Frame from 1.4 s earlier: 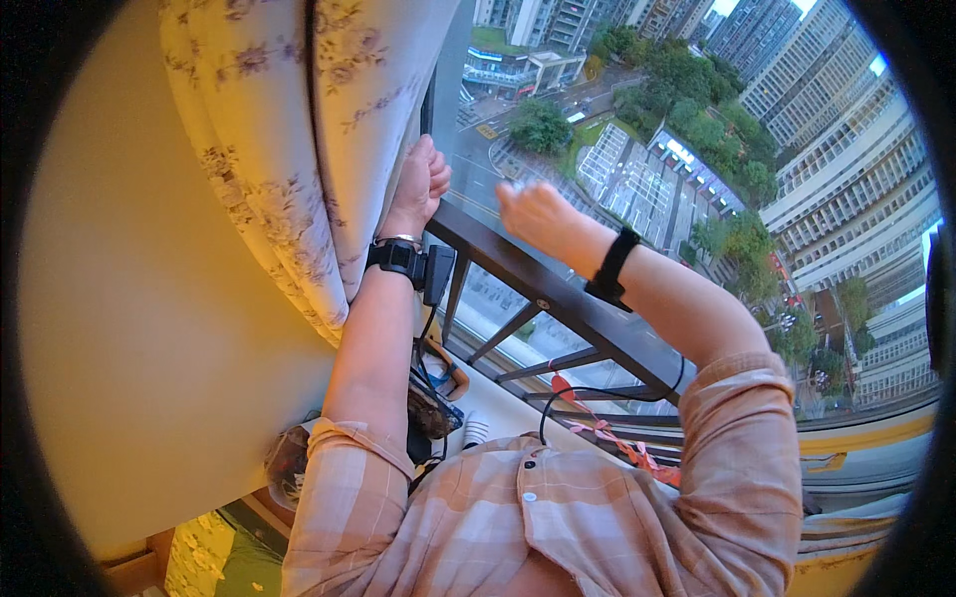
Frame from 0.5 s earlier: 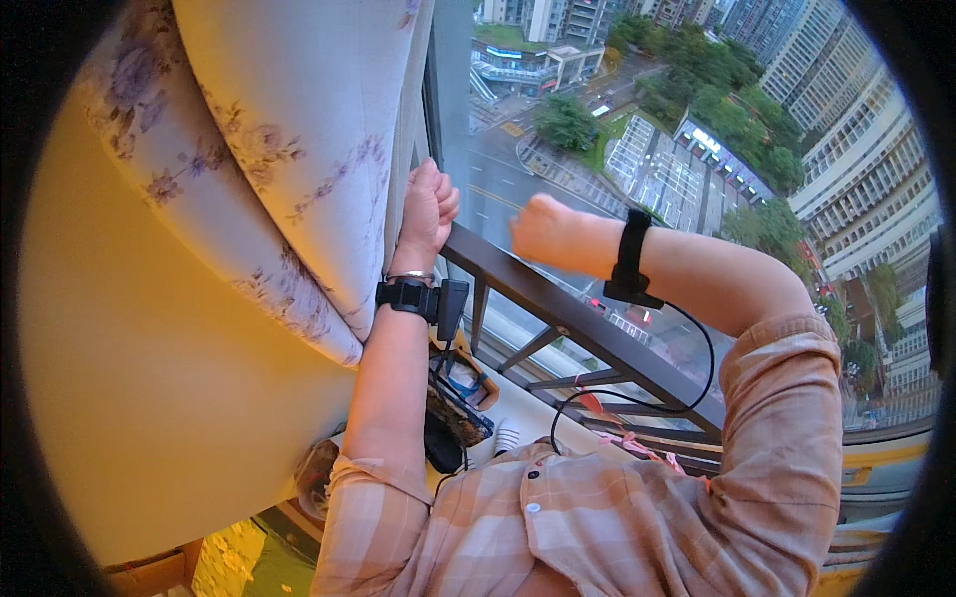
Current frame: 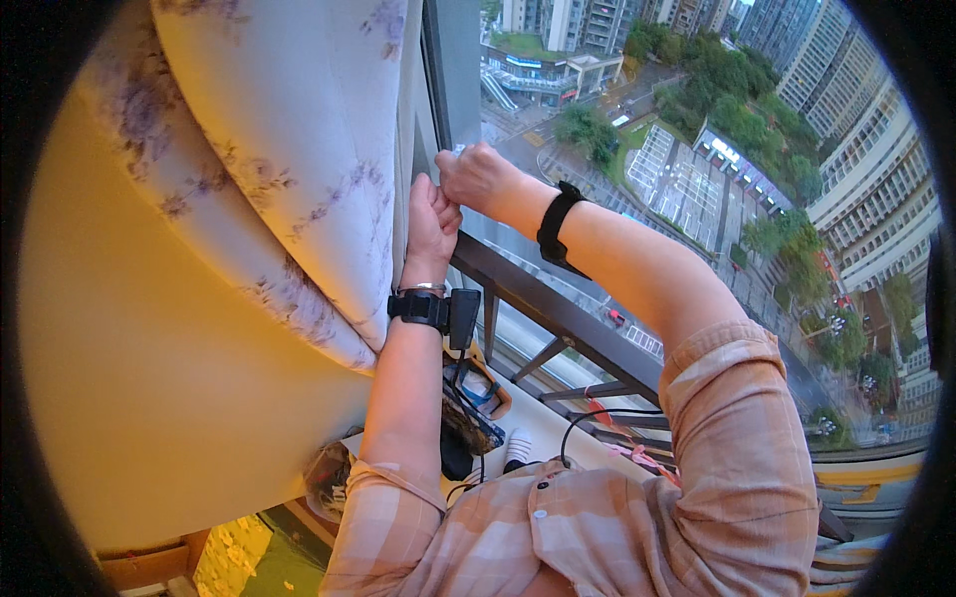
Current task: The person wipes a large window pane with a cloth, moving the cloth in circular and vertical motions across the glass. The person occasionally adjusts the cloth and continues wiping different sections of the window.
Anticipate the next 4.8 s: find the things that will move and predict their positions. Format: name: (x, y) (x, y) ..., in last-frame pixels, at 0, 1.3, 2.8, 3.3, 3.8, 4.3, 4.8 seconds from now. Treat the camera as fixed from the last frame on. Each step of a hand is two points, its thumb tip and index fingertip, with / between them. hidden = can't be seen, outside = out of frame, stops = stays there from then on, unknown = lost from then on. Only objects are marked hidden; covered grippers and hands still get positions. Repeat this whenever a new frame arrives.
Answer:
crumpled white cloth: (459, 151) hidden (767, 241) (850, 190) hidden hidden hidden
left hand: (424, 171)/(430, 198) (444, 167)/(444, 199) (441, 164)/(445, 186) stops

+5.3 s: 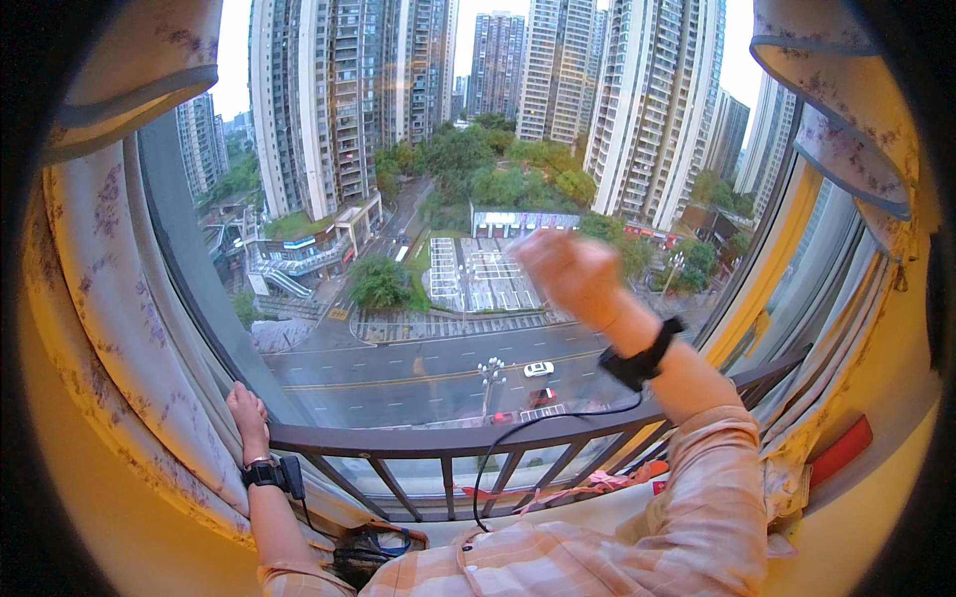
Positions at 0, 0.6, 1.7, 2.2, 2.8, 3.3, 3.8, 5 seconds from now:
crumpled white cloth: (523, 249) (549, 285) (628, 393) (534, 370) (598, 349) (611, 341) (592, 331) (670, 199)
left hand: (235, 379)/(245, 397) (232, 378)/(240, 398) (260, 375)/(267, 396) (355, 373)/(362, 400) stops
right hand: (537, 249)/(536, 240) (564, 289)/(557, 279) (622, 394)/(629, 383) (540, 375)/(539, 362) (606, 355)/(612, 340) (619, 347)/(623, 331) (605, 337)/(610, 319) (660, 213)/(661, 206)

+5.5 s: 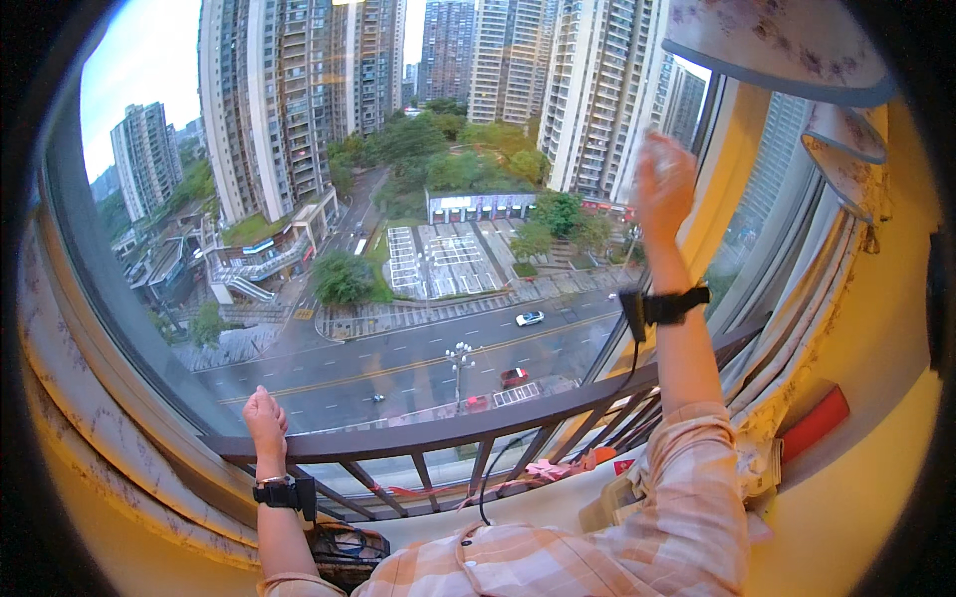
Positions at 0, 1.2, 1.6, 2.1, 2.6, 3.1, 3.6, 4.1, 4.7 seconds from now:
crumpled white cloth: (645, 157) hidden hidden hidden hidden outside outside outside outside
left hand: (257, 385)/(265, 408) (252, 385)/(261, 408) (251, 386)/(260, 409) (242, 390)/(252, 412) (307, 375)/(314, 402) (354, 383)/(358, 412) (346, 380)/(352, 408) (355, 378)/(360, 404) (360, 375)/(364, 401)
right hand: (636, 161)/(643, 148) (676, 55)/(687, 49) (662, 44)/(670, 36) outside outside (542, 2)/outside outside outside outside

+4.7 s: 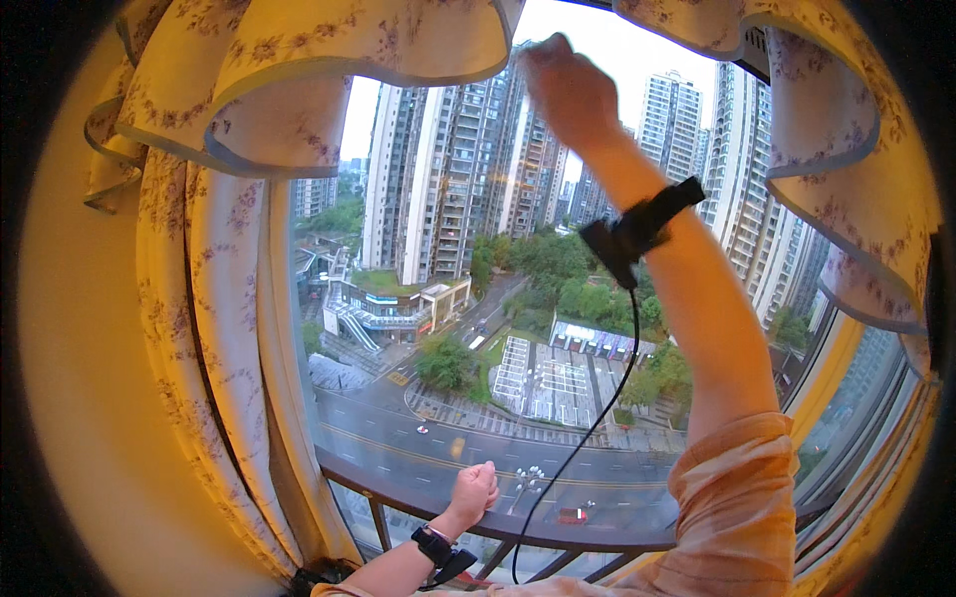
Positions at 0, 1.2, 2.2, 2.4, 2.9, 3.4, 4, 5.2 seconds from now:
crumpled white cloth: (529, 54) (475, 250) (593, 258) (516, 434) (524, 432) (559, 431) (606, 453) (621, 471)
left hand: (491, 461)/(485, 483) (492, 460)/(485, 484) (490, 458)/(487, 481) (489, 458)/(485, 481) (487, 457)/(482, 480) (479, 455)/(471, 479) (480, 457)/(469, 481) (466, 452)/(457, 476)
right hand: (544, 78)/(540, 63) (504, 245)/(496, 239) (591, 292)/(581, 280) (533, 436)/(518, 428) (539, 436)/(520, 426) (571, 436)/(555, 427) (607, 457)/(604, 443) (636, 477)/(646, 461)

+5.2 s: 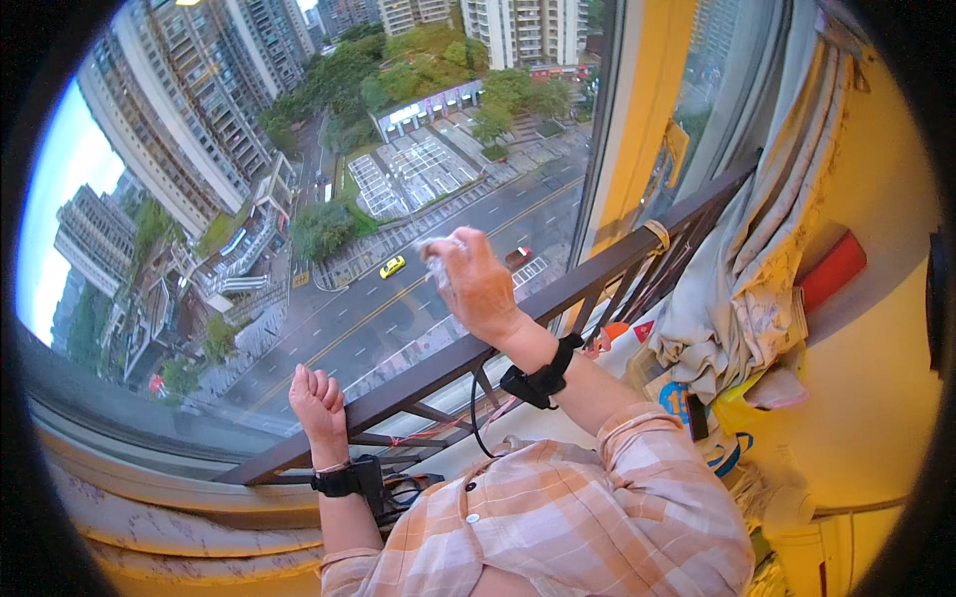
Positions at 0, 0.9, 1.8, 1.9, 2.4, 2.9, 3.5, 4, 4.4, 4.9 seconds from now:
crumpled white cloth: (438, 263) (585, 185) (563, 103) (546, 116) (480, 204) (544, 189) (496, 231) (417, 279) (521, 232) (519, 233)
right hand: (463, 256)/(458, 233) (570, 191)/(592, 171) (550, 134)/(578, 99) (536, 146)/(559, 104) (492, 220)/(513, 173) (534, 200)/(567, 165) (493, 244)/(517, 209) (444, 279)/(435, 253) (511, 247)/(522, 218) (505, 240)/(526, 217)

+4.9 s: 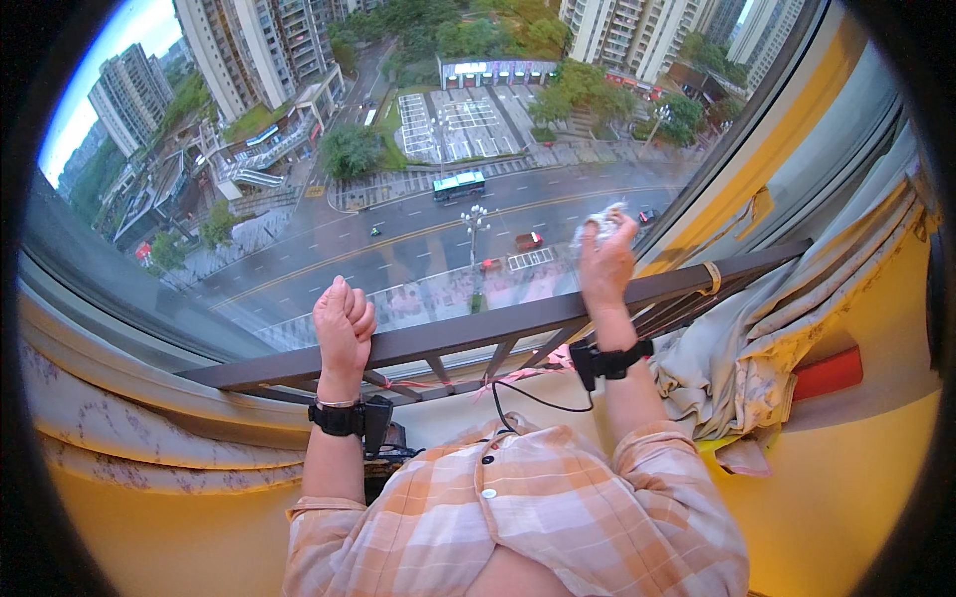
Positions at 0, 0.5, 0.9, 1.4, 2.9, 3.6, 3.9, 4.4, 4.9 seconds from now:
crumpled white cloth: (602, 225) (612, 202) (635, 190) (655, 183) (455, 241) (481, 54) (375, 201) (385, 81) outside
right hand: (586, 226)/(614, 213) (600, 201)/(623, 189) (613, 183)/(632, 168) (630, 176)/(652, 163) (452, 231)/(452, 217) (456, 69)/(469, 46) (375, 183)/(388, 181) (395, 66)/(414, 55) outside

